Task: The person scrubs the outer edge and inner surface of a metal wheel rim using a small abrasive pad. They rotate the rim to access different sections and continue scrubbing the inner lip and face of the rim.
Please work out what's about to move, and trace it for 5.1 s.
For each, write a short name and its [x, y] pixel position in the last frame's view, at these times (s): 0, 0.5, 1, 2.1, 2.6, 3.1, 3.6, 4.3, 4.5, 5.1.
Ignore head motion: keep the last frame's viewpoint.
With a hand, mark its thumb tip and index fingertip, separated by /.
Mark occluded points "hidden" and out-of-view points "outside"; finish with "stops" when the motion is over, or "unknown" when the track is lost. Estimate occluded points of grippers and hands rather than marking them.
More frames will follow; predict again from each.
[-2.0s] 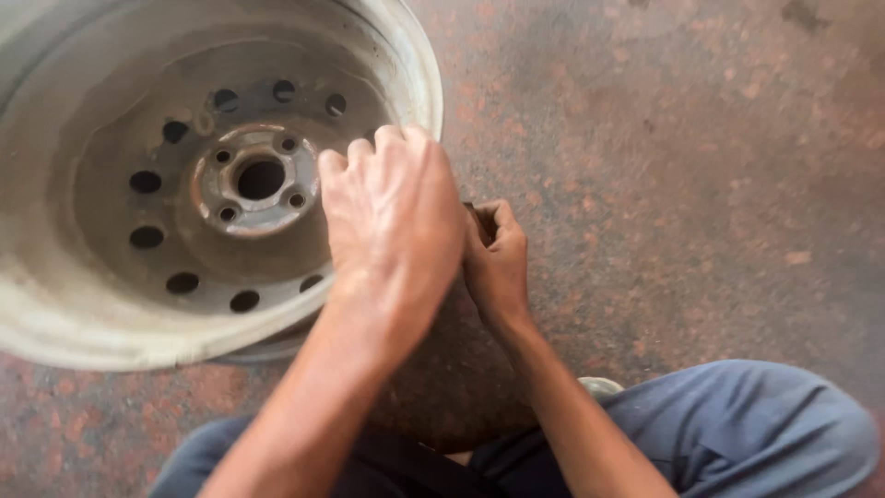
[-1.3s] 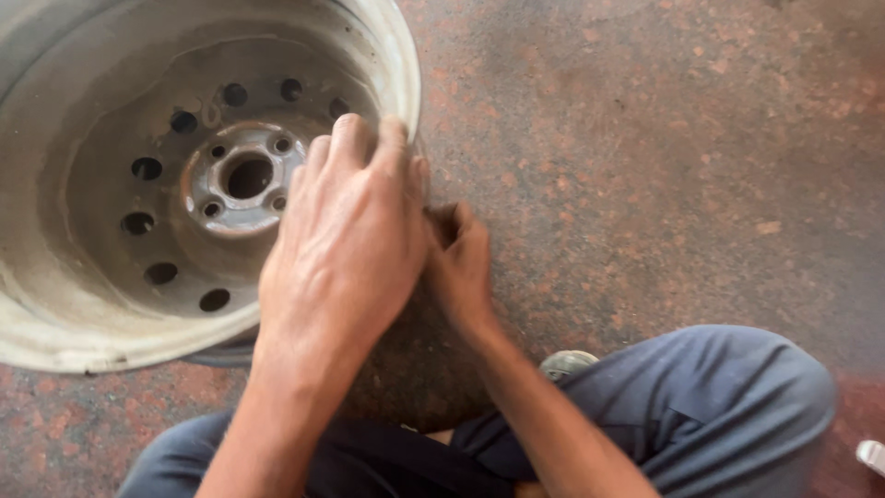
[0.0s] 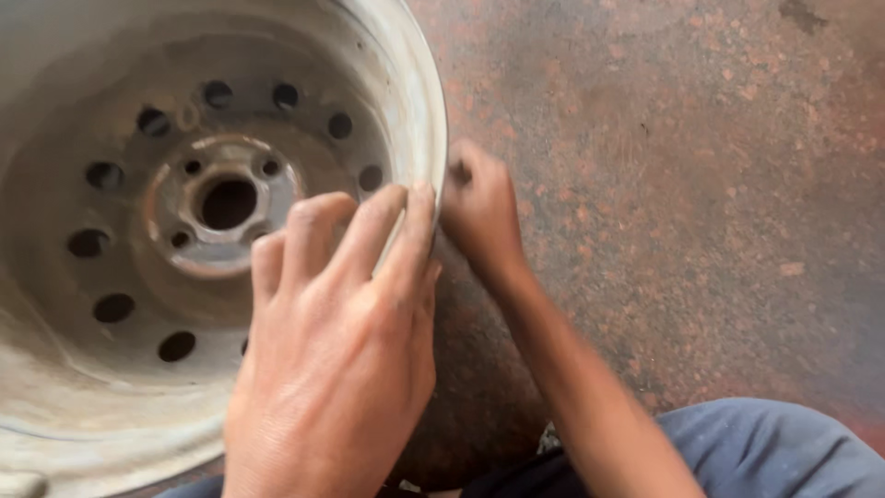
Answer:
grey steel wheel rim: [205, 205] [193, 198] [203, 199] [205, 214] [205, 217] [221, 193] [198, 191] [184, 180] [200, 189] [183, 190]
small brown abrasive pad: [456, 174] [453, 210] [452, 163] [457, 229] [451, 232] [446, 146] [444, 233] [451, 186] [442, 136] [454, 222]
left hand: [425, 275]/[412, 193] [422, 271]/[409, 186] [404, 284]/[409, 190] [407, 289]/[414, 188] [417, 291]/[422, 195] [407, 302]/[421, 207] [405, 298]/[416, 199] [404, 293]/[414, 195] [402, 294]/[417, 194] [408, 286]/[417, 188]
right hand: [419, 179]/[435, 189] [423, 186]/[439, 202] [421, 160]/[429, 173] [419, 212]/[435, 234] [422, 204]/[445, 222] [421, 149]/[427, 152] [425, 198]/[436, 194] [422, 172]/[425, 164] [420, 145]/[420, 129] [421, 191]/[438, 204]

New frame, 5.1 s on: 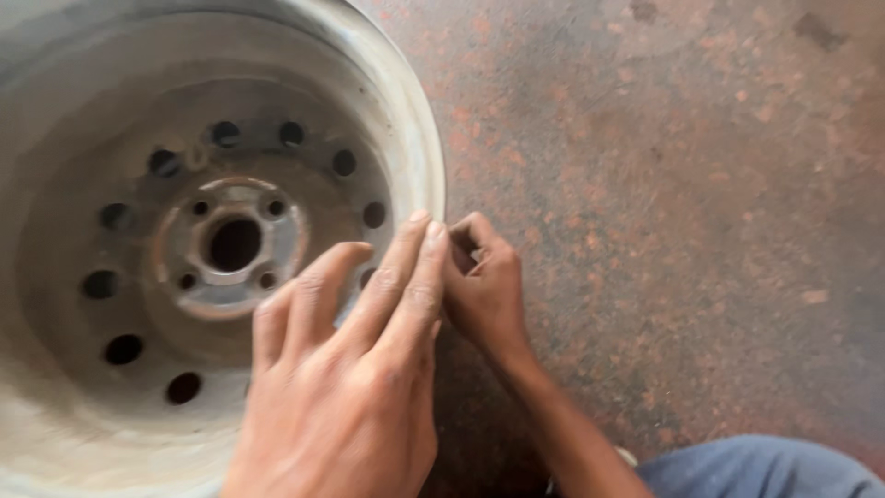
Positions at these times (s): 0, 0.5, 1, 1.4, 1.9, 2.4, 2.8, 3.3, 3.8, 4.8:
grey steel wheel rim: [207, 242] [226, 252] [194, 260] [193, 268] [192, 281] [201, 271] [212, 256] [213, 262] [218, 259] [219, 254]
small brown abrasive pad: [460, 249] [441, 163] [453, 250] [457, 263] [455, 225] [454, 201] [456, 191] [459, 241] [459, 223] [464, 240]
left hand: [419, 323]/[427, 230] [413, 325]/[423, 232] [418, 324]/[419, 222] [414, 326]/[419, 221] [418, 331]/[417, 233] [419, 339]/[424, 246] [421, 340]/[430, 242] [414, 344]/[423, 247] [420, 332]/[426, 236] [424, 339]/[437, 242]
right hand: [427, 220]/[444, 231] [417, 173]/[435, 168] [423, 230]/[449, 232] [426, 233]/[449, 231] [426, 215]/[447, 219] [426, 213]/[442, 212] [426, 213]/[446, 203] [429, 220]/[453, 205] [428, 231]/[451, 240] [450, 149]/[444, 152]

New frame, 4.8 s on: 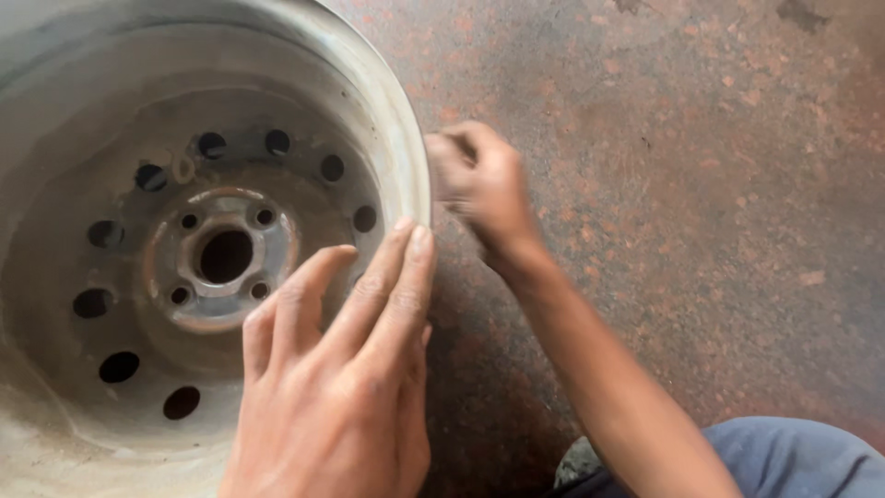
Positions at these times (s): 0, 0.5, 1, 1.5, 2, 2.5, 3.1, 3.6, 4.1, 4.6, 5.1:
grey steel wheel rim: [199, 252] [199, 223] [188, 236] [188, 253] [199, 237] [197, 270] [181, 350] [180, 336] [214, 323] [217, 360] [239, 368]
small brown abrasive pad: [453, 236] [455, 244] [447, 232] [439, 245] [450, 186] [451, 249] [458, 298] [460, 342] [452, 258] [524, 328] [470, 359]
left hand: [408, 333]/[418, 236] [405, 321]/[412, 230] [401, 325]/[411, 231] [402, 325]/[409, 231] [410, 319]/[418, 223] [419, 320]/[422, 220] [447, 352]/[453, 244] [460, 362]/[456, 257] [435, 368]/[446, 263] [406, 403]/[430, 268] [484, 320]/[455, 267]
right hand: [437, 145]/[431, 148] [442, 256]/[433, 222] [421, 246]/[418, 213] [435, 242]/[415, 213] [429, 220]/[419, 195] [445, 277]/[423, 240] [462, 332]/[432, 286] [451, 351]/[435, 301] [444, 282]/[429, 235] [532, 327]/[522, 292] [442, 389]/[461, 320]

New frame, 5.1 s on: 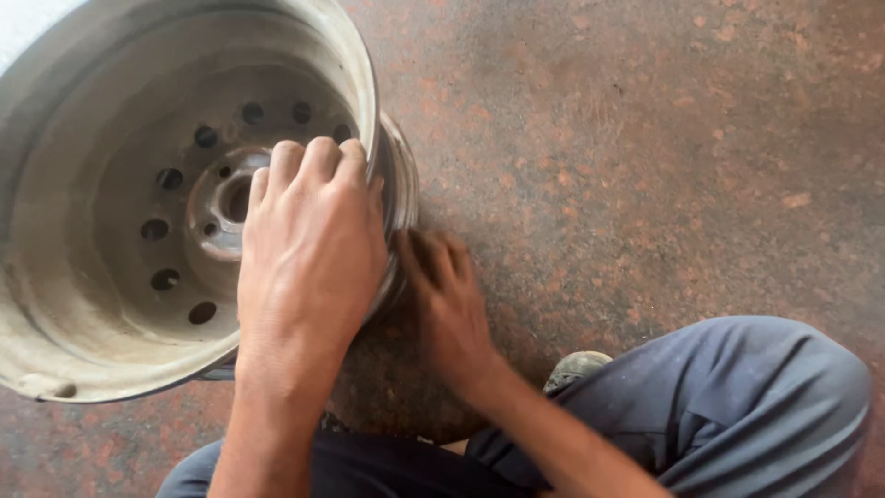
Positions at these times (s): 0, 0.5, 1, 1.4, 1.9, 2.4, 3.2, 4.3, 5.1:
grey steel wheel rim: [207, 190] [195, 180] [220, 191] [201, 164] [180, 154] [202, 152] [183, 159] [194, 166] [191, 174]
small brown abrasive pad: [418, 252] [414, 183] [409, 200] [408, 132] [411, 186] [400, 134] [408, 168] [410, 141] [410, 149]
left hand: [373, 172]/[353, 142] [358, 208]/[354, 178] [339, 221]/[334, 174] [347, 211]/[340, 165] [358, 167]/[323, 131] [334, 163]/[330, 144] [336, 166]/[325, 141] [347, 169]/[336, 143] [347, 176]/[331, 148]
right hand: [403, 283]/[400, 214] [407, 217]/[390, 170] [417, 226]/[388, 182] [425, 157]/[404, 131] [393, 183]/[403, 191] [387, 145]/[398, 156] [378, 155]/[395, 165] [388, 149]/[402, 158] [388, 170]/[408, 178]

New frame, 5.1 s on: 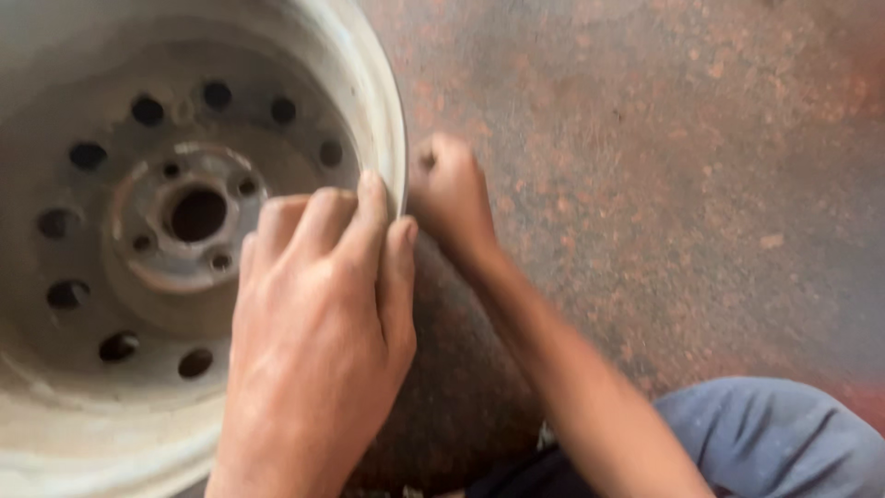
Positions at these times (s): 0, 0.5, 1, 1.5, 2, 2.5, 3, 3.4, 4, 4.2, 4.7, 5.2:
grey steel wheel rim: [181, 217] [152, 211] [166, 202] [153, 203] [140, 202] [154, 216] [167, 202] [171, 197] [186, 201] [166, 210] [170, 206] [152, 234]
small brown abrasive pad: [425, 162] [430, 220] [428, 169] [426, 142] [422, 205] [433, 178] [436, 191] [431, 169] [434, 180] [434, 223] [423, 133] [514, 260]
left hand: [403, 231]/[373, 184] [409, 230]/[381, 176] [407, 234]/[387, 146] [408, 248]/[394, 162] [413, 256]/[402, 168] [420, 250]/[408, 164] [414, 246]/[399, 155] [409, 238]/[396, 153] [409, 252]/[404, 163] [413, 250]/[403, 162] [413, 243]/[394, 165] [358, 350]/[360, 313]
right hand: [398, 185]/[418, 194] [409, 187]/[425, 197] [392, 168]/[419, 189] [394, 173]/[421, 187] [396, 175]/[424, 192] [402, 169]/[422, 189] [399, 190]/[419, 210] [401, 185]/[426, 212] [410, 191]/[426, 207] [402, 205]/[416, 217] [399, 139]/[414, 154] [517, 237]/[506, 233]

